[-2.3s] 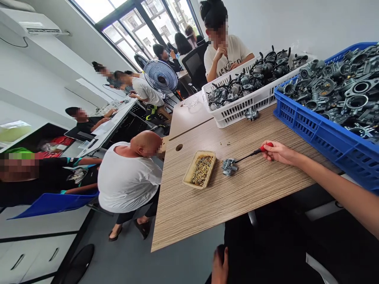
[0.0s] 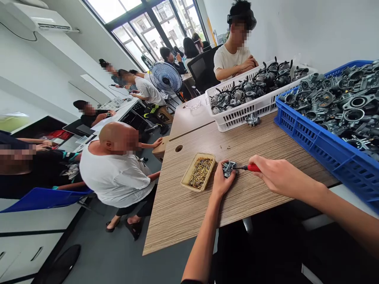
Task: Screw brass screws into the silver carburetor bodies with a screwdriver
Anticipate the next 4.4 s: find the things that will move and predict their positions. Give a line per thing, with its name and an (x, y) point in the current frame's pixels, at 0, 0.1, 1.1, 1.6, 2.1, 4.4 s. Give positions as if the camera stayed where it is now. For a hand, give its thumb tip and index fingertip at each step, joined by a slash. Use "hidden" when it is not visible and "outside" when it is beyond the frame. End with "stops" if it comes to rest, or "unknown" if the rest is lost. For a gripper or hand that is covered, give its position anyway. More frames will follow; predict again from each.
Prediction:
red-handled screwdriver: (248, 167) (248, 167) (248, 166) (246, 167) (253, 159) (234, 158)
left hand: (234, 171)/(229, 163) (234, 171)/(229, 162) (234, 170)/(229, 162) (233, 170)/(229, 162) (232, 170)/(230, 162) (218, 161)/(226, 158)
right hand: (257, 170)/(253, 170) (255, 169)/(255, 170) (252, 168)/(255, 165) (251, 170)/(252, 168) (256, 159)/(261, 158) unknown

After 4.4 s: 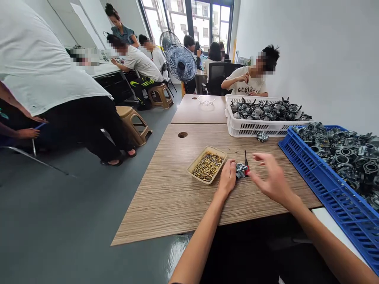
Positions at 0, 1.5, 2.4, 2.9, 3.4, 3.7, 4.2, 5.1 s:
silver carburetor body: (240, 170) outside outside outside hidden hidden hidden hidden
left hand: (233, 161)/(236, 161) (248, 183)/(247, 176) unknown

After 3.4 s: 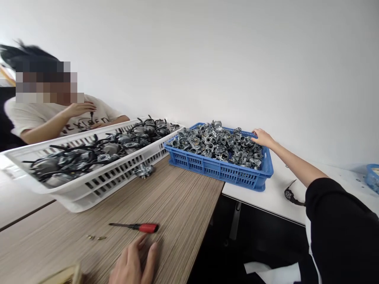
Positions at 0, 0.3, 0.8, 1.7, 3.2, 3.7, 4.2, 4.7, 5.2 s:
red-handled screwdriver: (136, 226) (136, 226) (136, 226) (136, 226) (136, 226) (142, 224) (146, 216) (165, 210) (167, 209)
silver carburetor body: hidden hidden (240, 135) (224, 139) (156, 238) stops
small brass screw: hidden hidden hidden hidden hidden hidden hidden outside (145, 240)
left hand: (154, 246)/(146, 238) (154, 245)/(146, 238) (153, 245)/(145, 238) (150, 243)/(146, 236) (170, 242)/(150, 231) outside unknown
right hand: (252, 139)/(252, 133) (245, 141)/(241, 137) (244, 142)/(239, 136) (231, 140)/(222, 137) (167, 215)/(153, 217) (149, 222)/(152, 220) (153, 215)/(158, 214) (175, 207)/(175, 206) (177, 206)/(178, 205)

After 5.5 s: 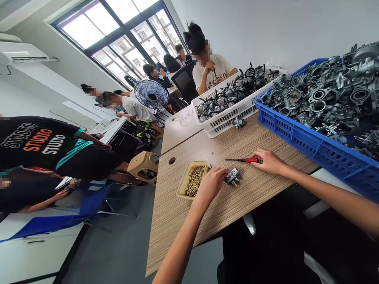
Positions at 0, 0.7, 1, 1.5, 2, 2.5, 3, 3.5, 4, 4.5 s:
red-handled screwdriver: (244, 160) (244, 160) (244, 160) (244, 160) (247, 155) (246, 159) (244, 166) (242, 170) (254, 164) (253, 165)
silver carburetor body: (232, 176) (233, 175) (230, 172) (231, 171) (228, 171) (225, 176) (225, 176) (223, 176) (227, 169) (226, 169)
left hand: (225, 173)/(230, 176) (239, 174)/(227, 166) (236, 171)/(224, 160) (236, 171)/(230, 161) (231, 173)/(226, 163) (229, 174)/(224, 168) (229, 175)/(225, 169) (231, 175)/(223, 168) (233, 169)/(227, 165) (231, 170)/(223, 161)
right hand: (251, 162)/(252, 161) (251, 162)/(253, 161) (252, 162)/(253, 161) (252, 162)/(252, 161) (253, 157)/(254, 159) (253, 155)/(250, 158) (253, 165)/(247, 166) (248, 170)/(245, 171) (260, 159)/(263, 165) (259, 167)/(261, 166)

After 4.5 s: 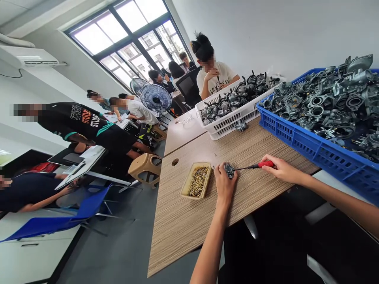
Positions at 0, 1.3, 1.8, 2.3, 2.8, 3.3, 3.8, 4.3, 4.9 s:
silver carburetor body: (229, 170) (229, 172) (225, 177) stops
left hand: (234, 171)/(226, 163) (238, 175)/(227, 166) (236, 180)/(224, 169) stops
right hand: (261, 167)/(263, 167) (262, 157)/(265, 163) (257, 169)/(259, 172) (260, 162)/(262, 167) (257, 165)/(258, 169) (257, 167)/(259, 170) (258, 171)/(260, 166) stops

